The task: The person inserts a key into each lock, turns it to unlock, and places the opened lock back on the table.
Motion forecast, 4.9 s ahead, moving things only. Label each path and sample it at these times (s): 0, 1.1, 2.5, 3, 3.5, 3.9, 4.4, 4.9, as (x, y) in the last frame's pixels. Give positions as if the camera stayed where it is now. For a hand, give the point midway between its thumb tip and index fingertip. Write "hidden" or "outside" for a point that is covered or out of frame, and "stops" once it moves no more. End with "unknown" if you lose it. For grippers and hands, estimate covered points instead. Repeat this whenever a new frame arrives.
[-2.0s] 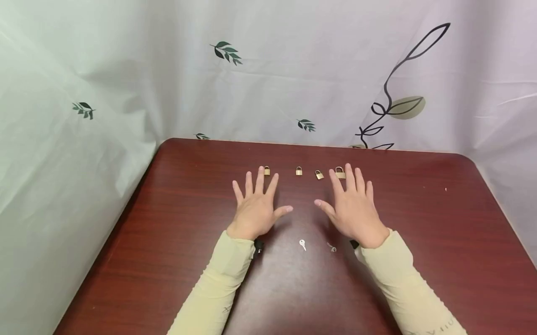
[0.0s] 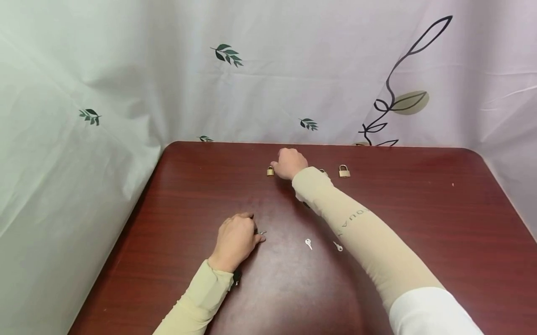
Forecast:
small brass padlock: (270, 171) (268, 172) (268, 168) (270, 166) (273, 170) (281, 173) (290, 177) (293, 180)
small silver key with ring: (262, 234) (261, 232) (256, 207) (259, 207) (265, 200) (268, 200) (280, 200) (288, 200)
left hand: (254, 242) (254, 236) (253, 214) (253, 207) (260, 204) (264, 202) (276, 204) (285, 204)
right hand: (272, 161) (266, 171) (263, 168) (263, 166) (266, 168) (274, 171) (285, 174) (290, 178)

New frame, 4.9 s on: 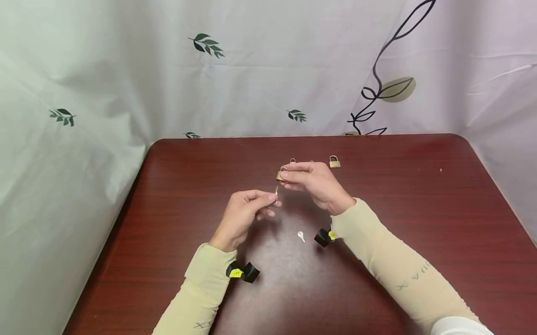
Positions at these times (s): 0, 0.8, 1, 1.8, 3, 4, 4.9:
small brass padlock: (280, 175) (283, 179) (284, 178) (285, 182) (285, 186) (288, 185) (290, 183)
right hand: (278, 172) (280, 177) (282, 177) (283, 180) (283, 185) (284, 185) (288, 181)

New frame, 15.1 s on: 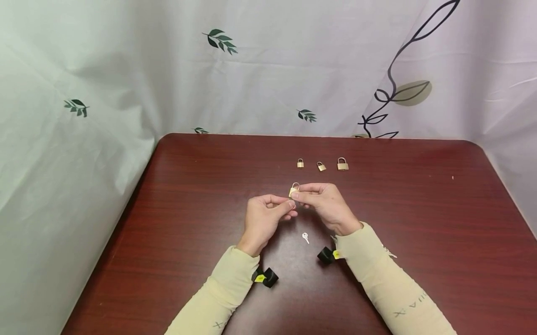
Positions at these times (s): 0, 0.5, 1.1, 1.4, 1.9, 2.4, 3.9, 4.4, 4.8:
small brass padlock: (294, 191) (294, 191) (293, 189) (293, 189) (291, 190) (291, 180) (274, 165) stops
small silver key with ring: (292, 202) (291, 202) (293, 200) (293, 200) (292, 200) (290, 191) (274, 174) stops
left hand: (290, 204) (290, 204) (289, 202) (289, 202) (290, 203) (272, 198) (256, 196) (260, 198) (268, 202)
right hand: (290, 195) (290, 194) (291, 190) (291, 189) (287, 189) (286, 178) (269, 165) (271, 165) (288, 156)

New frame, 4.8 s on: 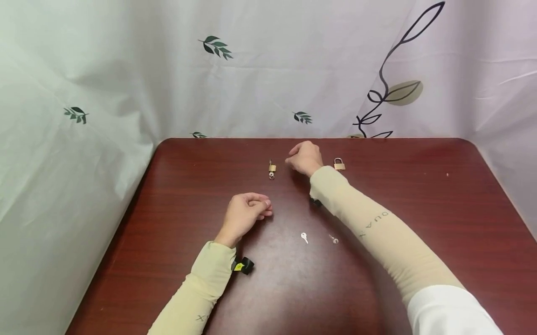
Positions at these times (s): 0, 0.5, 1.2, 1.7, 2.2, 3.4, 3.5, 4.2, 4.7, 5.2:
left hand: (266, 203) (280, 216) (303, 237) (302, 241) (298, 243) stops
right hand: (285, 158) (299, 161) (294, 164) (294, 164) (294, 164) (292, 168) (292, 168) (291, 167) (295, 164) (291, 166)

